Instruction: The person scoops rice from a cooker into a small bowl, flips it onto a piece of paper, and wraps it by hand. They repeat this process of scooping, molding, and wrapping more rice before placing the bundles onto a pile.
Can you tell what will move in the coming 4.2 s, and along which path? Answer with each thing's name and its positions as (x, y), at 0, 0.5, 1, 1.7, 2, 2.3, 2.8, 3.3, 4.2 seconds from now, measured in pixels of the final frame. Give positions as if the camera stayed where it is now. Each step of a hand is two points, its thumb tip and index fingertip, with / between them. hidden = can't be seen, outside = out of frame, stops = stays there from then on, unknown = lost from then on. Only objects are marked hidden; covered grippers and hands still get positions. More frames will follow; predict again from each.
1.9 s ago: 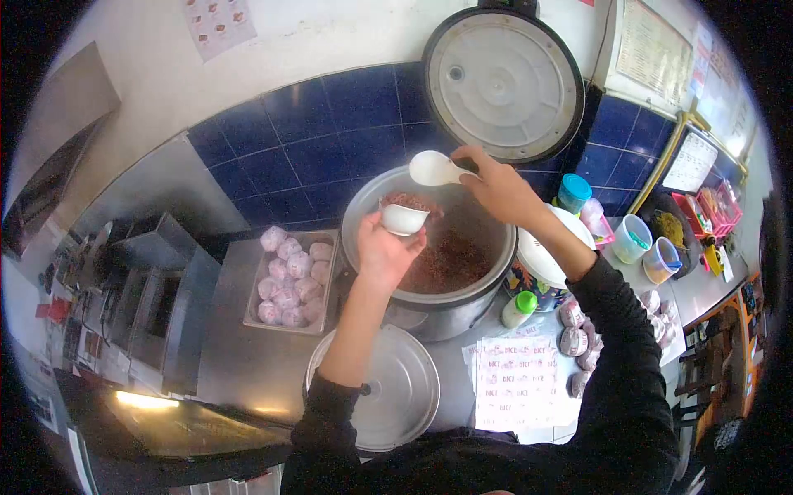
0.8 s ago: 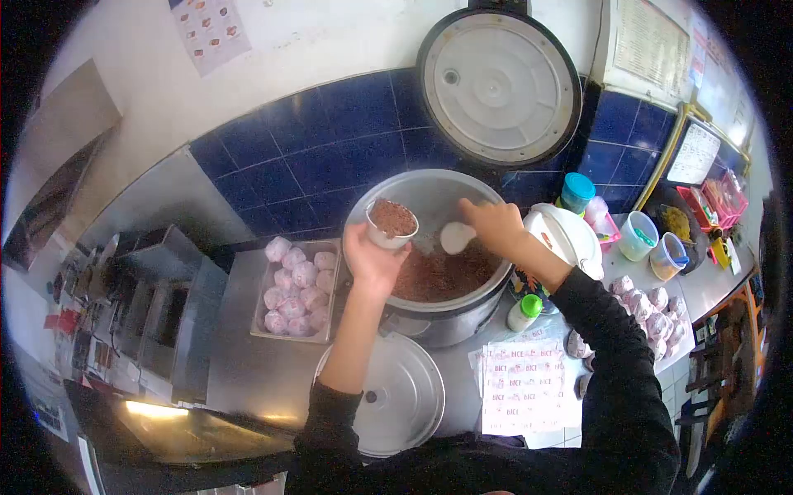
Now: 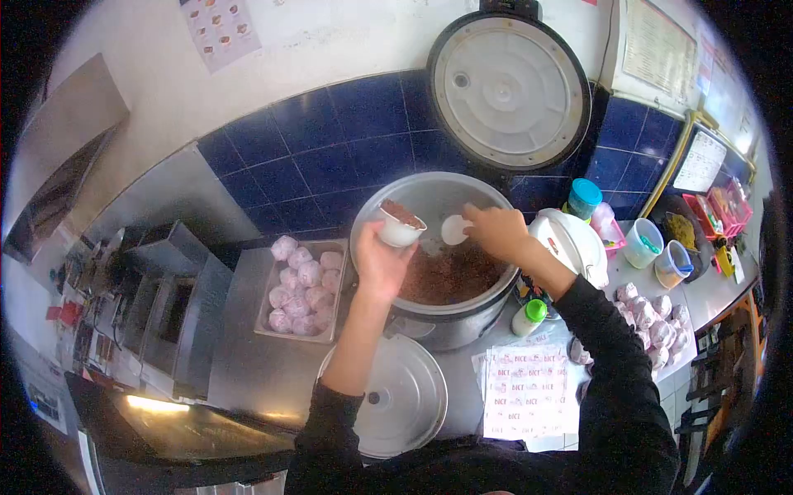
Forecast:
small white bowl: (400, 228) (405, 228) (407, 227) (417, 238) (412, 243) (402, 245) (418, 250) (414, 250) (411, 245)
white rice paddle: (458, 228) (420, 214) (424, 221) (426, 214) (419, 225) (443, 203) (439, 198) (432, 213) (429, 233)
molded portion of red rice: (401, 214) (401, 212) (401, 209) (419, 231) (413, 239) (403, 235) (420, 243) (415, 243) (405, 240)
left hand: (378, 218)/(392, 205) (385, 211)/(398, 204) (382, 211)/(405, 202) (391, 220)/(422, 215) (386, 223)/(422, 219) (370, 227)/(417, 225) (388, 225)/(433, 231) (381, 228)/(428, 232) (376, 225)/(419, 225)
right hand: (475, 230)/(470, 214) (449, 228)/(444, 221) (451, 233)/(448, 228) (453, 224)/(449, 217) (445, 236)/(443, 229) (475, 206)/(468, 202) (470, 209)/(461, 202) (462, 216)/(455, 220) (463, 243)/(455, 237)

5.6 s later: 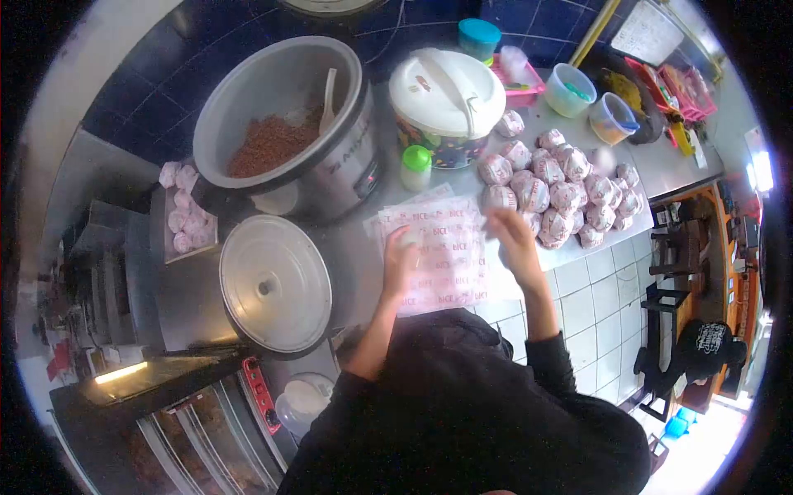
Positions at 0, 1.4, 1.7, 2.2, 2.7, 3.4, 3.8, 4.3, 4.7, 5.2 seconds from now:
small white bowl: (408, 244) (373, 289) stops
left hand: (412, 240)/(411, 227) (395, 292)/(354, 283) (391, 294)/(349, 289) (385, 300)/(375, 285) (448, 303)/(440, 277) (445, 295)/(446, 290) (449, 313)/(450, 308) stops
right hand: (492, 218)/(484, 211) (477, 303)/(471, 287) (479, 304)/(474, 288) (477, 296)/(475, 290) (480, 287)/(481, 282) (489, 284)/(490, 281) (486, 289)/(484, 284) (442, 228)/(438, 205) stops

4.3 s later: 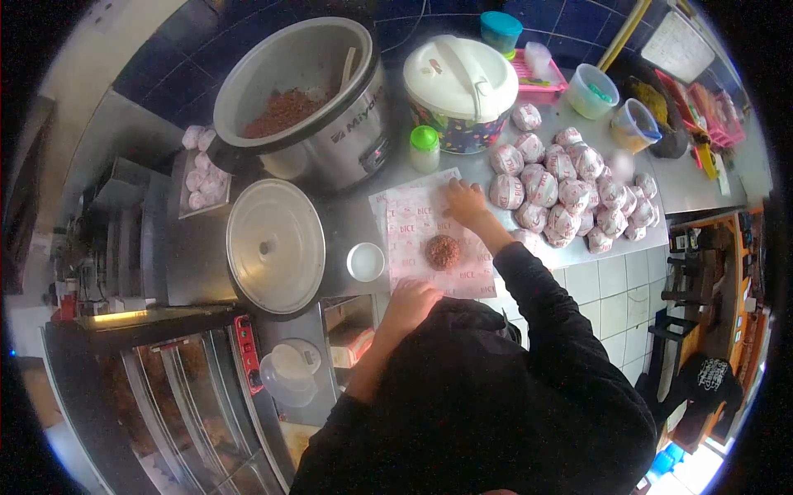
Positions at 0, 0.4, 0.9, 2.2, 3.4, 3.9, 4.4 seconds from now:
left hand: (437, 296)/(439, 290) (440, 296)/(441, 290) (440, 297)/(441, 292) (439, 259)/(438, 253) (418, 251)/(419, 244) (422, 253)/(422, 242) (425, 255)/(421, 253)
right hand: (446, 211)/(444, 187) (446, 213)/(445, 188) (444, 212)/(445, 184) (456, 260)/(458, 251) (466, 252)/(467, 242) (466, 258)/(465, 250) (466, 261)/(464, 250)

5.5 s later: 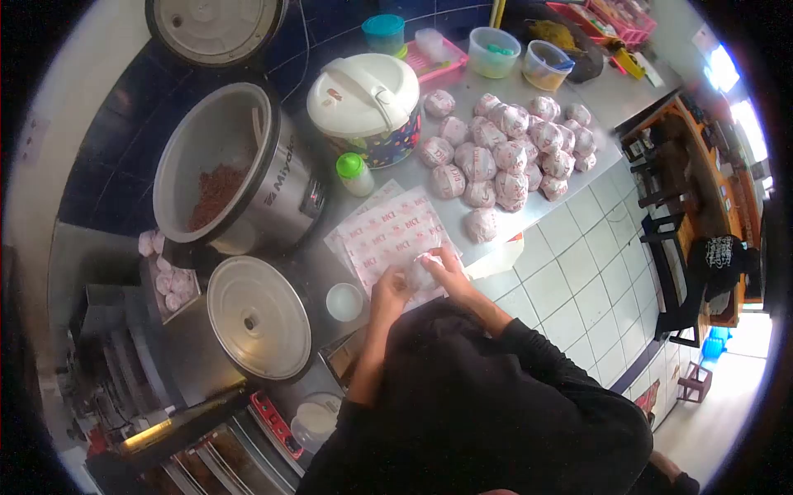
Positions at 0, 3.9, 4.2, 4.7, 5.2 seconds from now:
small white bowl: (344, 302) (345, 302) (339, 298) (366, 281) (356, 283)
printed rice wrapping paper: (421, 273) (438, 151) stops
left hand: (416, 286)/(409, 272) (366, 296)/(321, 320) (358, 291)/(317, 307) (383, 298)/(345, 263) (368, 301)/(334, 265)
right hand: (423, 258)/(426, 252) (536, 291)/(537, 300) (515, 284)/(518, 293) (402, 257)/(398, 252) (379, 263)/(375, 262)

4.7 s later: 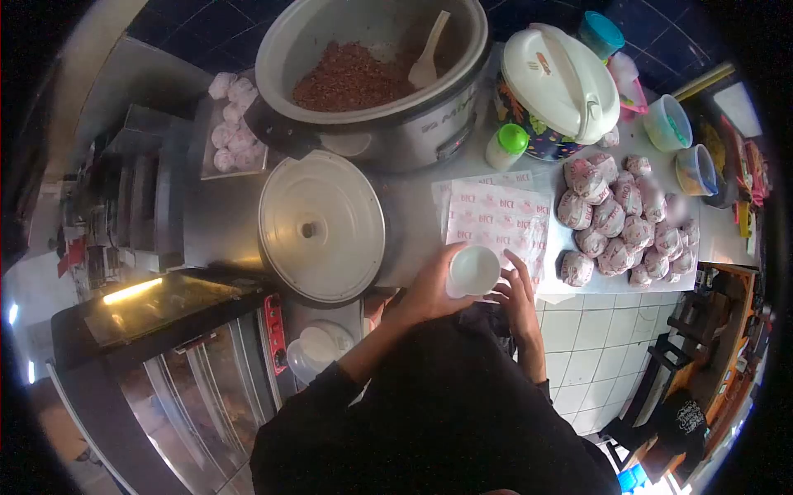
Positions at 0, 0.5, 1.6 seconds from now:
small white bowl: (473, 271) (462, 265) (437, 255)
left hand: (474, 292)/(462, 239) (461, 289)/(450, 235) (373, 244)/(369, 232)
right hand: (517, 268)/(509, 255) (493, 260)/(483, 251) (459, 249)/(456, 244)

